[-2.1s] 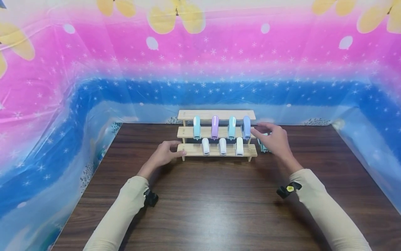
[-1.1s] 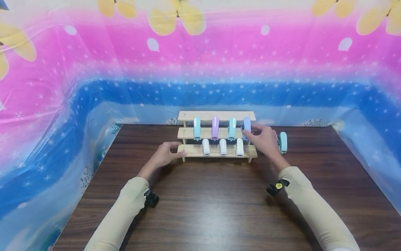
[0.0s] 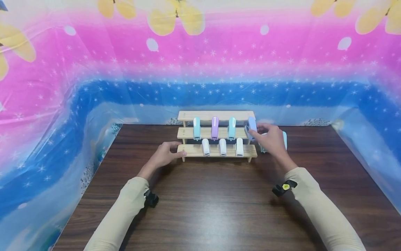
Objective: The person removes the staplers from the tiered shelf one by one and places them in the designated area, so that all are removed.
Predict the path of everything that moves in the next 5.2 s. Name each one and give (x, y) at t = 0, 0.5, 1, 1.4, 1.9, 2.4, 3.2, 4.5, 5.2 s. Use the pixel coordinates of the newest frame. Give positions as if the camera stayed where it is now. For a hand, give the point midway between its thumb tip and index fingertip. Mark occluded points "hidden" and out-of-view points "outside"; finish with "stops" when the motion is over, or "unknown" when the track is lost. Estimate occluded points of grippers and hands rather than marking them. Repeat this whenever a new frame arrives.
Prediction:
periwinkle blue mini stapler: (252, 126) (260, 128) (271, 127) (283, 125) (293, 127) (297, 131) (293, 140) (292, 143) (292, 143)
right hand: (246, 129) (254, 129) (265, 127) (276, 126) (286, 127) (289, 131) (287, 139) (289, 133) (276, 127)

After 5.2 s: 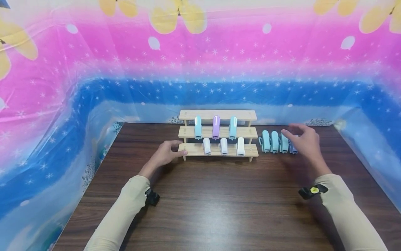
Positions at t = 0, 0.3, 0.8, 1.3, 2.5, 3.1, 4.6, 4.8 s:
mint green mini stapler: (233, 127) (233, 127) (233, 127) (233, 127) (233, 127) (233, 127) (252, 124) (255, 124)
right hand: (277, 127) (269, 126) (253, 124) (238, 125) (227, 127) (228, 128) (246, 126) (248, 126)

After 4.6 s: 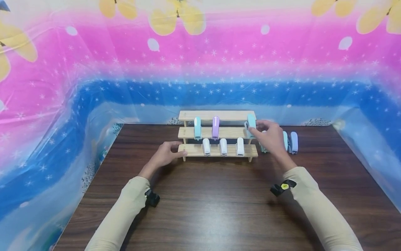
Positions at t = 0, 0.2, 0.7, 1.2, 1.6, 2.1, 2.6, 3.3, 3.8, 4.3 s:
mint green mini stapler: (251, 124) (254, 124) (261, 124) (272, 122) (282, 123) (295, 125) (304, 128) (309, 135) (306, 140) (304, 143)
right hand: (245, 126) (248, 126) (255, 125) (266, 123) (275, 124) (287, 125) (296, 128) (302, 134) (299, 139) (298, 142)

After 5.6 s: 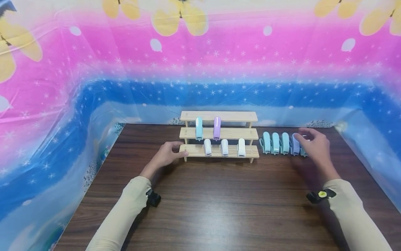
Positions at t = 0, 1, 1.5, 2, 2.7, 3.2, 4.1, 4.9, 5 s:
lilac purple mini stapler: (217, 128) (217, 128) (217, 128) (217, 128) (217, 127) (217, 127) (219, 128) (227, 127) (228, 127)
right hand: (289, 131) (257, 124) (236, 126) (221, 127) (214, 129) (213, 130) (214, 131) (222, 130) (224, 129)

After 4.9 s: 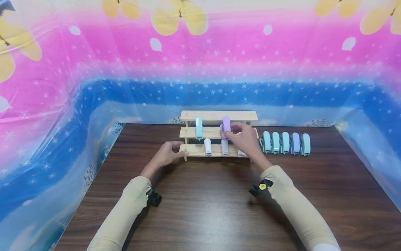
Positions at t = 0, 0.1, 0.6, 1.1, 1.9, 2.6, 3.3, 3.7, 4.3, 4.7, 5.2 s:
lilac purple mini stapler: (227, 126) (228, 126) (239, 126) (250, 125) (271, 125) (291, 128) (309, 132) (319, 131) (322, 138) (319, 141) (317, 144)
right hand: (222, 129) (224, 129) (233, 128) (245, 127) (265, 127) (283, 130) (301, 133) (310, 133) (314, 139) (313, 142) (310, 143)

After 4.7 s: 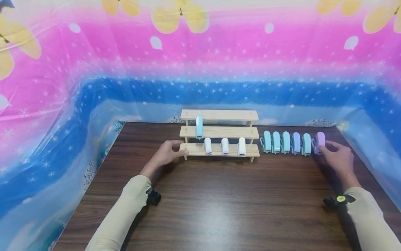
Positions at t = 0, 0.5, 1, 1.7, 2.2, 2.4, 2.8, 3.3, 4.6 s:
right hand: (313, 142) (311, 143) (312, 143) (306, 132) (289, 128) (281, 125) (268, 123) (247, 121) (207, 126)

